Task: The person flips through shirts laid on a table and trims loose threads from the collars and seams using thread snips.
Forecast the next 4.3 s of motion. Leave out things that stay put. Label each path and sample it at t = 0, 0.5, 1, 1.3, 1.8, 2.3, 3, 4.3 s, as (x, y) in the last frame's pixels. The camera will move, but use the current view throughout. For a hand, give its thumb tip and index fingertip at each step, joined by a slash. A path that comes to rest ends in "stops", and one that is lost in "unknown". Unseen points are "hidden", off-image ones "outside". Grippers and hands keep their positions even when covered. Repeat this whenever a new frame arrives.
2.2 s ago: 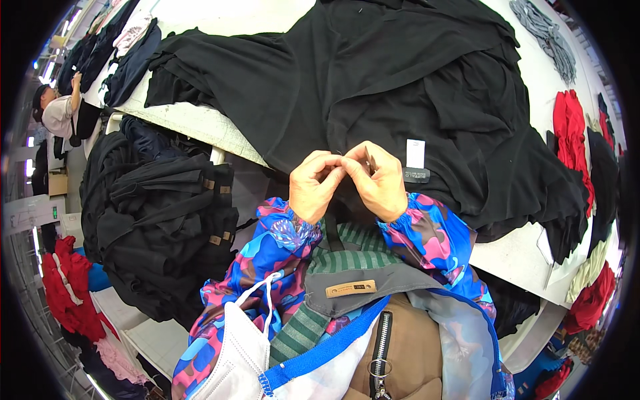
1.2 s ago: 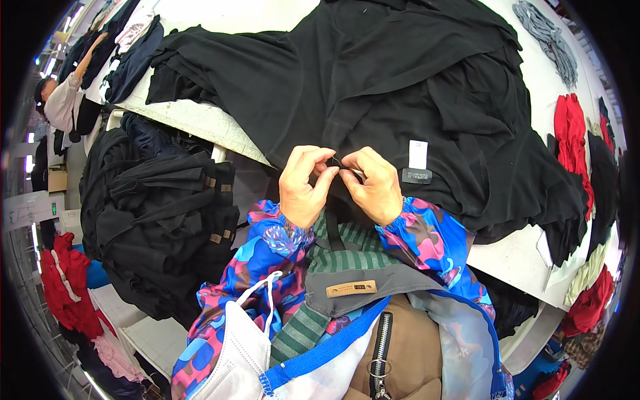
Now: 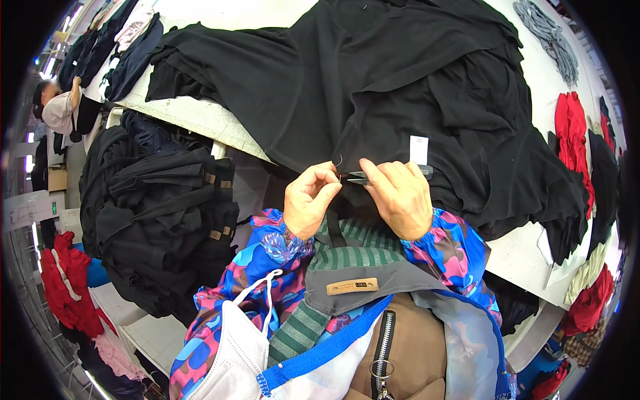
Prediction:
metal thread snips: (360, 178) (358, 176) (356, 174) (351, 175) (411, 186) (406, 199) (405, 195) (404, 190)
left hand: (339, 185)/(336, 182) (342, 185)/(338, 182) (341, 184)/(338, 181) (340, 184)/(338, 182) (319, 156)/(308, 141) (266, 150)/(260, 141) (317, 180)/(312, 175) (299, 210)/(295, 207)
right hand: (372, 187)/(367, 162) (367, 185)/(359, 161) (366, 184)/(361, 159) (364, 183)/(357, 161) (391, 188)/(395, 169) (387, 202)/(388, 185) (386, 199)/(387, 184) (387, 193)/(388, 181)

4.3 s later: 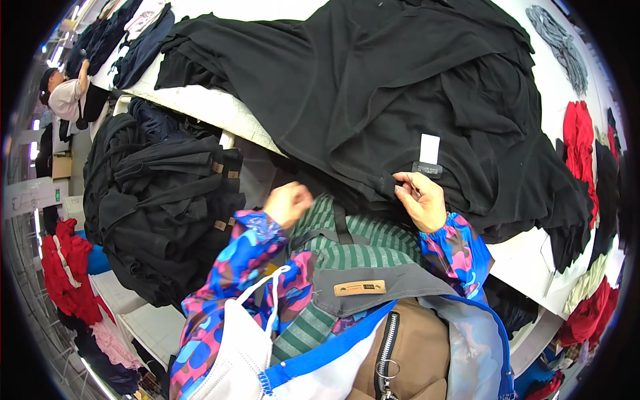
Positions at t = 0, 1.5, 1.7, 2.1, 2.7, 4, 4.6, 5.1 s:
metal thread snips: (413, 188) (413, 187) (412, 187) (410, 162) (411, 166) (387, 133) (395, 133) (396, 138)
left hand: (306, 203)/(302, 201) (278, 100)/(287, 98) (269, 100)/(285, 93) (289, 106)/(298, 106) (328, 139)/(328, 134) (342, 149)/(342, 130) (346, 148)/(348, 135) (350, 162)/(354, 149)
right hand: (395, 190)/(397, 178) (397, 186)/(400, 176) (396, 186)/(399, 175) (381, 165)/(391, 168) (388, 169)/(404, 162) (360, 136)/(363, 143) (363, 137)/(367, 141) (367, 138)/(368, 143)

